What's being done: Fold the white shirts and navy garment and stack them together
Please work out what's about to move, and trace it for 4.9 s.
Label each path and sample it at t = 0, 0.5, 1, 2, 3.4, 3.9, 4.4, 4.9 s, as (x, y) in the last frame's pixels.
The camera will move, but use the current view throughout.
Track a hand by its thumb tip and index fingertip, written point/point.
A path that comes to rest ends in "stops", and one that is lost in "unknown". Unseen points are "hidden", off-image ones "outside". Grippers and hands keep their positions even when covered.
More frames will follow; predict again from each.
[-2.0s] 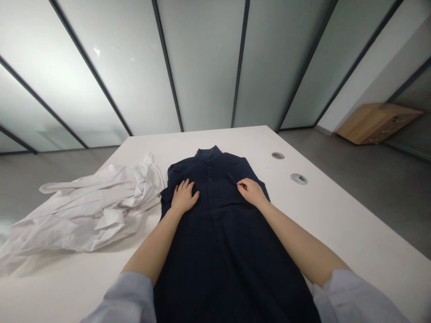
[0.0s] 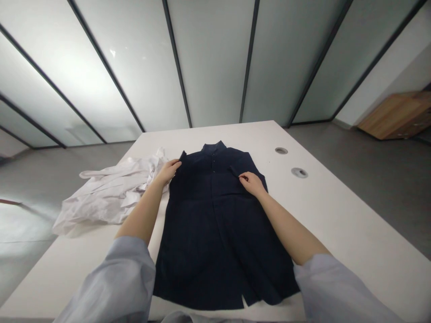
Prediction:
navy blue shirt: (218, 215) (218, 215) (219, 216) (219, 220) (219, 220) (219, 223) stops
left hand: (178, 162)/(181, 163) (196, 179)/(194, 171) (199, 178)/(197, 171) (200, 180)/(197, 172) (194, 163)/(195, 161) (194, 168)/(192, 163) (204, 171)/(198, 164) (204, 186)/(195, 177)
right hand: (241, 178)/(238, 178) (242, 177)/(238, 174) (234, 181)/(239, 172) (237, 179)/(238, 171) (237, 157)/(233, 155) (237, 164)/(237, 161) (227, 169)/(234, 163) (232, 168)/(236, 161)

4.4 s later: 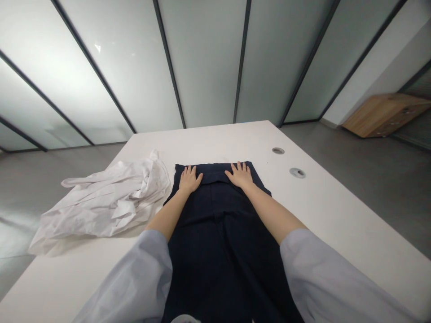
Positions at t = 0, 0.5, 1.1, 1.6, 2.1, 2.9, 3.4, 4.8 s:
navy blue shirt: (220, 229) (220, 228) (220, 220) (219, 202) (219, 200) (219, 195) (217, 189) (216, 185)
left hand: (202, 174)/(195, 167) (202, 189)/(193, 180) (203, 177)/(193, 169) (203, 168)/(193, 161) (203, 187)/(194, 178) (202, 182)/(194, 174) (200, 183)/(195, 178) (199, 199)/(194, 190)
right hand: (226, 171)/(232, 164) (230, 170)/(234, 163) (235, 182)/(239, 173) (232, 171)/(235, 163) (233, 168)/(236, 161) (230, 184)/(237, 174) (236, 184)/(237, 175) (239, 197)/(240, 187)

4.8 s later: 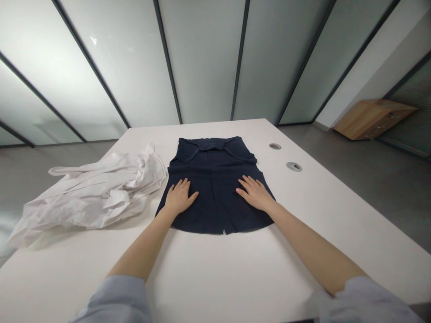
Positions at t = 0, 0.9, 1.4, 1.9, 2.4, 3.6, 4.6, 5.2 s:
navy blue shirt: (213, 179) (214, 176) (213, 175) (213, 172) (214, 171) (218, 195) (217, 189) (217, 187)
left hand: (196, 192)/(191, 183) (196, 191)/(193, 186) (201, 198)/(200, 196) (207, 210)/(202, 187) (196, 199)/(202, 193) (155, 194)/(160, 191) (181, 171)/(178, 162) (190, 179)/(181, 171)
right hand: (236, 190)/(237, 181) (235, 193)/(235, 184) (238, 195)/(235, 195) (232, 210)/(231, 187) (241, 201)/(230, 194) (294, 190)/(293, 187) (250, 167)/(250, 158) (253, 174)/(256, 163)

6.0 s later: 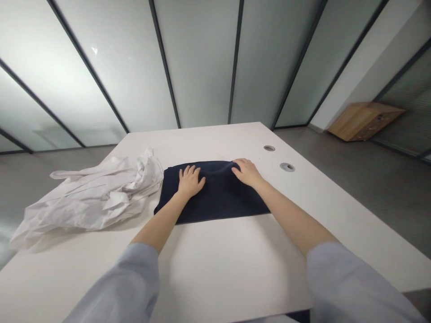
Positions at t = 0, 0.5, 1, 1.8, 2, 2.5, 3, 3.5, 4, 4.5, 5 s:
left hand: (204, 179)/(199, 169) (183, 174)/(176, 167) (204, 180)/(197, 173) (186, 177)/(182, 172) (186, 178)/(183, 173) stops
right hand: (232, 169)/(231, 163) (234, 171)/(239, 164) (225, 174)/(225, 168) (240, 170)/(241, 164) (243, 168)/(242, 165) (243, 166)/(245, 162) (247, 166)/(243, 165) (248, 160)/(247, 163) (241, 160)/(243, 164) (235, 163)/(230, 162) (237, 150)/(237, 145)

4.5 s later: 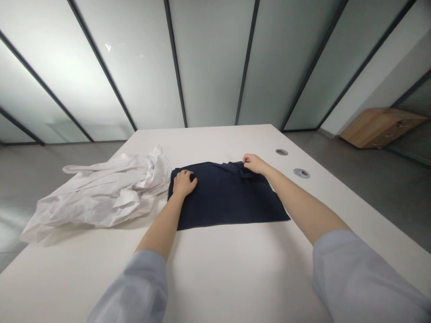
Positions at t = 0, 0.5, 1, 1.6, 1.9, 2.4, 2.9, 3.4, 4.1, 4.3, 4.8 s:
navy blue shirt: (224, 194) (224, 194) (223, 193) (222, 192) (221, 190) (220, 185) (220, 182) (226, 188) (227, 192) stops
left hand: (195, 179)/(193, 174) (195, 178)/(194, 174) (196, 179)/(193, 174) (196, 179)/(194, 174) (198, 183)/(193, 174) (216, 204)/(210, 185) (229, 206)/(215, 187) (207, 180)/(200, 175) (206, 175)/(198, 167) (204, 174)/(194, 162) (197, 174)/(202, 171)
right hand: (245, 166)/(241, 164) (249, 152)/(248, 147) (236, 168)/(240, 165) (224, 204)/(223, 190) (228, 202)/(224, 190) (232, 181)/(236, 169) (227, 180)/(227, 176) (253, 176)/(250, 174) (254, 176)/(253, 174) (251, 178)/(253, 168) (255, 179)/(248, 173)

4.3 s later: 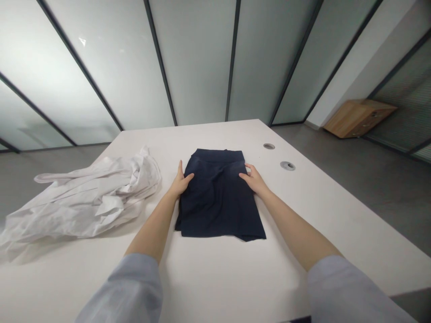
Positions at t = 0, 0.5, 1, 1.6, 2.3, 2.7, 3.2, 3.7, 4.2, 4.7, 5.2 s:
navy blue shirt: (217, 190) (217, 191) (218, 192) (214, 152) (211, 172) (212, 173) (212, 173) (211, 176) (212, 179) stops
left hand: (193, 173)/(182, 162) (186, 174)/(191, 171) (195, 186)/(195, 175) (184, 142)/(182, 136) (183, 188)/(186, 177) (186, 185)/(186, 178) (188, 185)/(189, 181) (184, 175)/(185, 176) (184, 174)/(182, 179) (197, 181)/(195, 169) (200, 192)/(196, 174)
right hand: (240, 174)/(242, 164) (243, 175)/(237, 170) (242, 183)/(235, 172) (245, 135)/(244, 133) (240, 185)/(232, 178) (239, 182)/(233, 178) (238, 182)/(233, 180) (241, 172)/(246, 180) (241, 175)/(243, 180) (234, 179)/(234, 170) (230, 190)/(225, 179)

